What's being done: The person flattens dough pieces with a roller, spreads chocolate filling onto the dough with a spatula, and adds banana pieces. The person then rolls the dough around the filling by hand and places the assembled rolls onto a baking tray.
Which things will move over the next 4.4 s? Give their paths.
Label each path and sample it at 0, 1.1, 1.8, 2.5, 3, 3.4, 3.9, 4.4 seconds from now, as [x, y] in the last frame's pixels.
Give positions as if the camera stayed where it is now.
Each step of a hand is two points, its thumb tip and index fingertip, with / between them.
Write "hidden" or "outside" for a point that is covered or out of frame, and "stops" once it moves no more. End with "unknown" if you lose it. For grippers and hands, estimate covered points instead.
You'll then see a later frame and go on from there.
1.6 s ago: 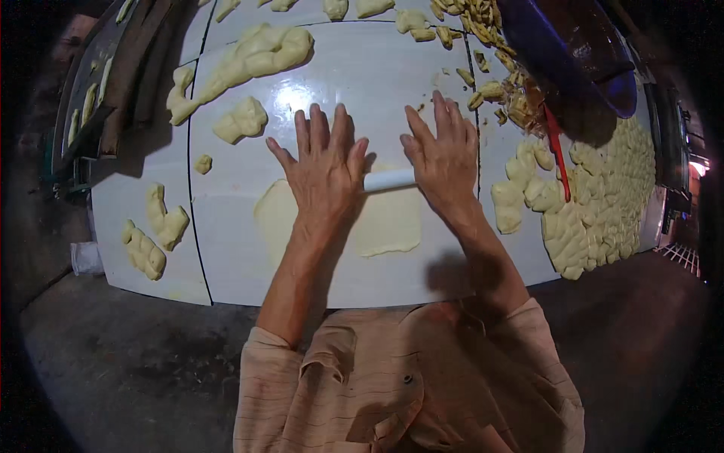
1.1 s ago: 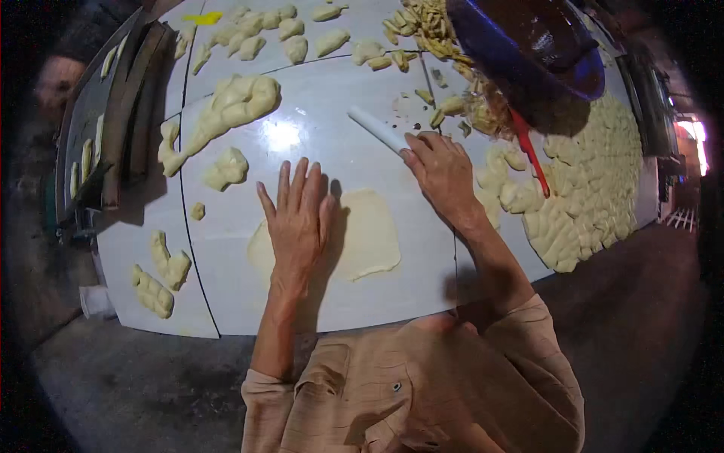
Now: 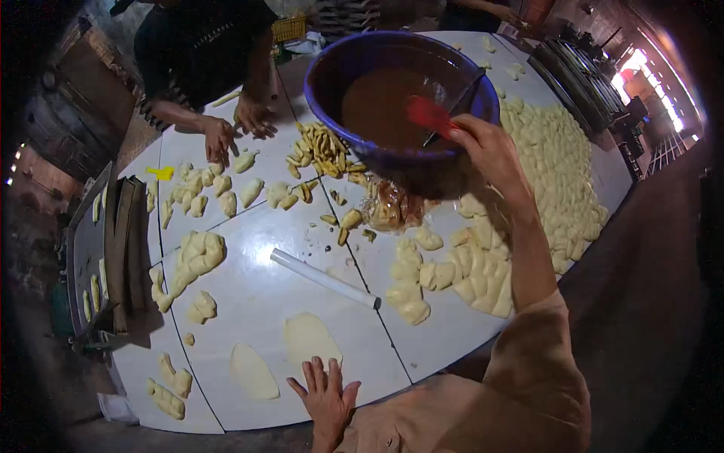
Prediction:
red spatula: [443, 122] [418, 138] [332, 330] [322, 350] [338, 348] [334, 347] [264, 379] [292, 343]
left hand: [357, 381]/[332, 360] [353, 383]/[328, 367] [355, 379]/[336, 368] [358, 378]/[337, 363] [359, 378]/[340, 361] [356, 380]/[339, 365] [321, 392]/[285, 374] [304, 395]/[276, 378]
right hand: [456, 134]/[453, 124] [415, 134]/[417, 141] [358, 318]/[357, 308] [350, 342]/[351, 331] [361, 340]/[363, 329] [357, 340]/[357, 326] [289, 373]/[289, 365] [320, 338]/[322, 326]

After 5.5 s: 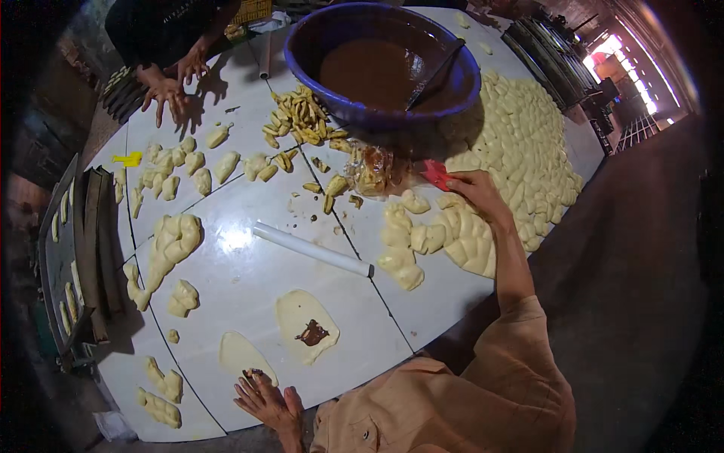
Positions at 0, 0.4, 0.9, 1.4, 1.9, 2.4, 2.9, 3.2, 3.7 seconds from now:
red spatula: [446, 180] [462, 171] [400, 79] [389, 100] [399, 98] [331, 168] [235, 390] [232, 391] [242, 388]
left hand: [284, 386]/[254, 371] [288, 385]/[256, 372] [287, 388]/[256, 374] [287, 388]/[257, 374] [285, 387]/[256, 372] [294, 384]/[268, 374] [306, 381]/[280, 372] [309, 374]/[268, 357] [310, 382]/[271, 362]
right hand: [448, 180]/[448, 176] [470, 170]/[466, 173] [406, 83]/[406, 74] [399, 103]/[397, 97] [404, 97]/[405, 101] [369, 142]/[368, 139] [281, 356]/[278, 347] [285, 356]/[283, 348] [291, 356]/[289, 345]

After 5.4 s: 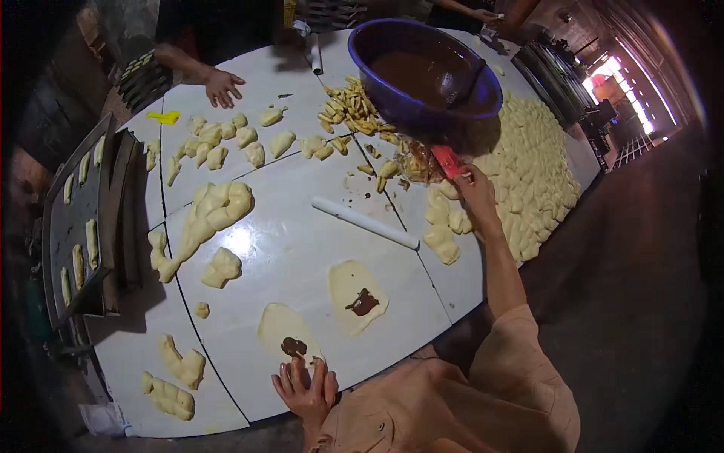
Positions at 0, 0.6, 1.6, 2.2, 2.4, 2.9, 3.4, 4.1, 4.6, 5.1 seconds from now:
banana piece: hidden hidden [372, 131] [375, 127] [371, 130] [343, 186] [327, 236] [299, 347] stops
banana piece: hidden hidden hidden hidden hidden hidden [343, 226] [371, 185] [363, 194] [363, 194]
left hand: [328, 373]/[318, 361] [320, 380]/[298, 369] [323, 379]/[306, 366] [327, 376]/[315, 365] [324, 378]/[310, 366] [312, 316]/[290, 295] [329, 245]/[320, 234] [300, 346]/[291, 341] [304, 361]/[289, 347] [284, 362]/[278, 358]
right hand: [457, 176]/[459, 171] [369, 135]/[374, 128] [376, 138]/[383, 135] [368, 133]/[370, 136] [368, 134]/[369, 138] [352, 181]/[348, 179] [332, 233]/[329, 229] [374, 185]/[374, 179] [349, 311]/[346, 301] [320, 349]/[316, 339]

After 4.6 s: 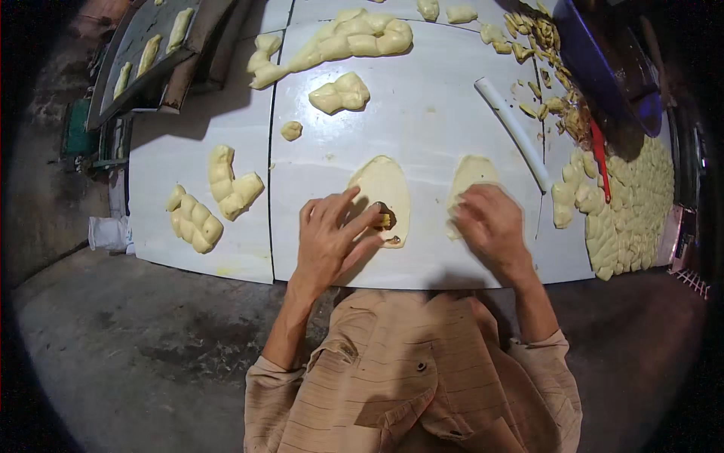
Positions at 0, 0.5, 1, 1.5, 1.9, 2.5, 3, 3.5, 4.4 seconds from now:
flattened dough piece: [380, 200] [379, 196] [377, 193] [379, 192] [378, 188] [379, 187] [379, 181] [379, 181] [381, 169]
left hand: [375, 237]/[370, 214] [353, 228]/[349, 221] [350, 223]/[362, 207] [374, 242]/[369, 211] [363, 203]/[356, 194] [355, 207]/[364, 190] [355, 198]/[358, 177] [363, 201]/[362, 164] [360, 184]/[366, 165]
right hand: [459, 210]/[461, 198] [403, 233]/[404, 220] [402, 216]/[397, 195] [394, 229]/[388, 202] [397, 205]/[404, 200] [407, 214]/[398, 192] [406, 200]/[400, 176] [404, 204]/[391, 185] [407, 183]/[400, 161]

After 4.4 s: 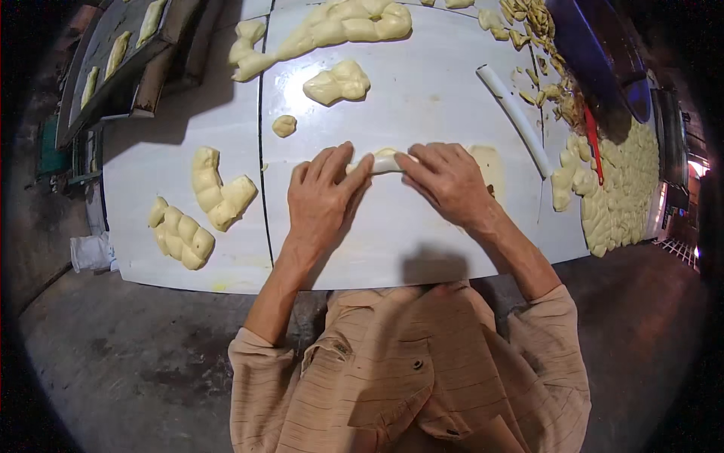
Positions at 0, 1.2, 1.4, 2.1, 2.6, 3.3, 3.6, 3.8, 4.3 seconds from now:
flattened dough piece: [385, 163] [372, 155] stops
banana piece: [527, 96] [522, 94] [502, 162] [475, 200] [477, 197] hidden hidden hidden hidden
left hand: [361, 180]/[368, 159] [388, 209]/[393, 185] [429, 230]/[434, 213] [452, 226]/[455, 216] [458, 209]/[457, 200] [461, 196]/[462, 186] [455, 191]/[458, 173] [440, 202]/[453, 184] [446, 191]/[450, 175]
right hand: [411, 176]/[404, 154] [521, 100]/[518, 95] [509, 167]/[505, 156] [481, 209]/[480, 197] [498, 202]/[496, 197] [482, 195]/[485, 186] [486, 184]/[487, 177] [491, 199]/[490, 183] [487, 190]/[490, 172]

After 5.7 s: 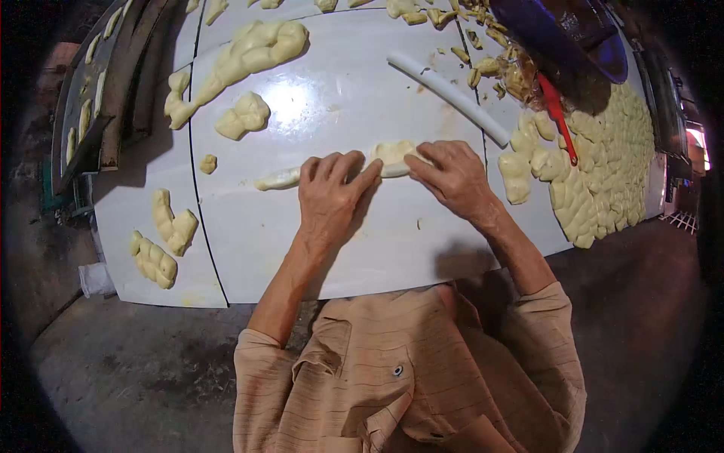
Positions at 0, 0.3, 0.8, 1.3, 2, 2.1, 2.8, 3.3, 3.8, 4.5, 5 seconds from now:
flattened dough piece: [287, 178] [287, 178] [287, 178] [287, 178] [287, 178] [291, 179] [298, 178] [257, 167] [64, 169] [82, 145] hidden
flattened dough piece: [394, 162] [391, 157] [393, 154] [388, 144] [282, 160] [288, 164] [299, 164] [257, 156] [69, 160] [85, 139] hidden
left hand: [371, 179]/[375, 165] [369, 173]/[375, 160] [366, 158]/[370, 141] [376, 155]/[374, 140] [262, 171]/[263, 159] [266, 178]/[265, 164] [282, 185]/[280, 163] [235, 186]/[231, 174] [67, 182]/[61, 173] [77, 157]/[75, 160] [60, 183]/[48, 176]
right hand: [416, 178]/[409, 157] [411, 173]/[408, 152] [415, 157]/[409, 137] [407, 152]/[406, 133] [299, 160]/[297, 149] [305, 171]/[304, 157] [322, 176]/[316, 159] [273, 145]/[270, 130] [66, 137]/[59, 138] [77, 136]/[80, 124] [65, 187]/[62, 176]

